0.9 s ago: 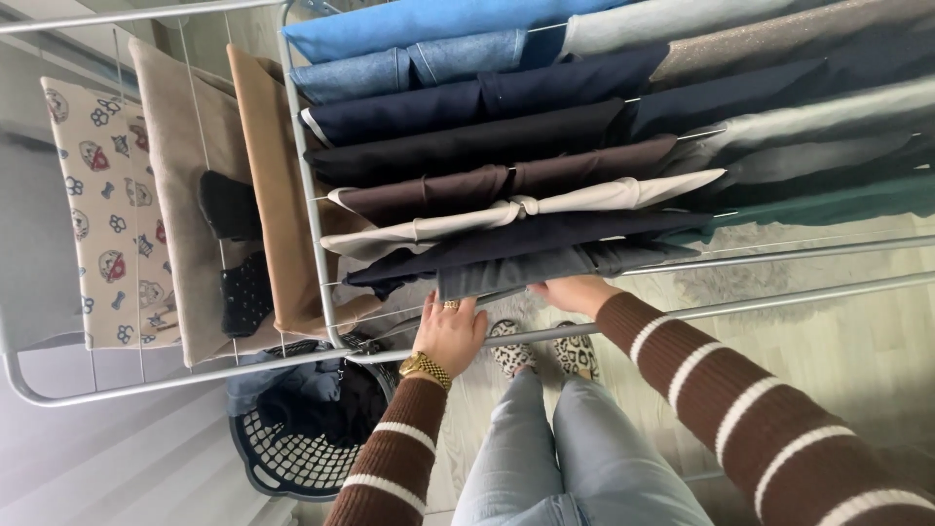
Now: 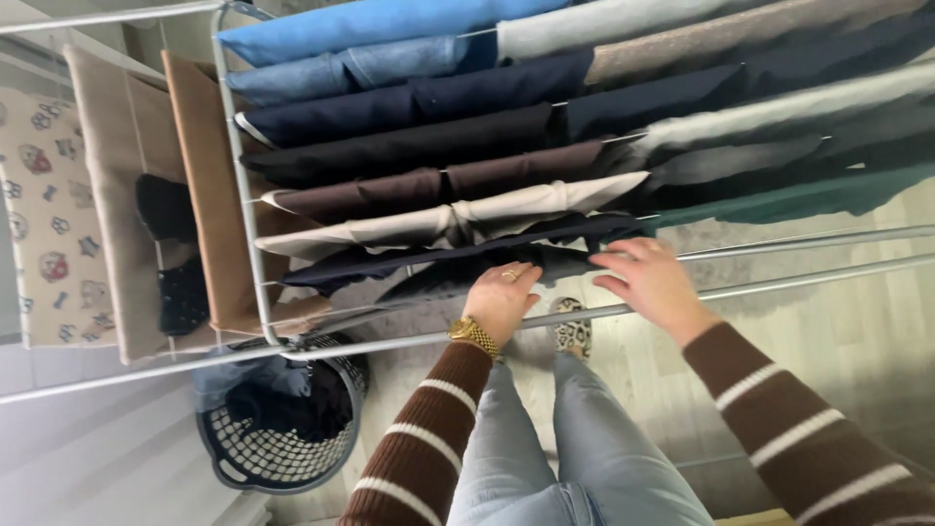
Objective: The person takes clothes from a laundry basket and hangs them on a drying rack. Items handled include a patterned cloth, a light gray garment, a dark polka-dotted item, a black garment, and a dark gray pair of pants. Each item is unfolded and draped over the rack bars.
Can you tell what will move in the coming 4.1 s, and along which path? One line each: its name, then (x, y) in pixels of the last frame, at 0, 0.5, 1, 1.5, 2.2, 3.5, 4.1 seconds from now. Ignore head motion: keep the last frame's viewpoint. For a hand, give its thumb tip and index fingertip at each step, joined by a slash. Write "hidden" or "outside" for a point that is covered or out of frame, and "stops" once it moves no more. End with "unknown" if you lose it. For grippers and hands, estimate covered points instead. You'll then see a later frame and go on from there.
dark gray pants: (485, 267) (523, 267) (525, 268) (570, 257) (751, 232) (821, 226) (825, 234)
left hand: (534, 295)/(535, 271) (522, 284)/(523, 276) (470, 300)/(471, 280) (509, 282)/(514, 286) (679, 255)/(682, 260) (641, 268)/(645, 257) (529, 320)/(533, 303)
right hand: (595, 279)/(595, 260) (654, 259)/(661, 258) (644, 265)/(644, 251) (684, 253)/(686, 251) (879, 220)/(882, 217) (840, 231)/(840, 222) (804, 246)/(795, 237)

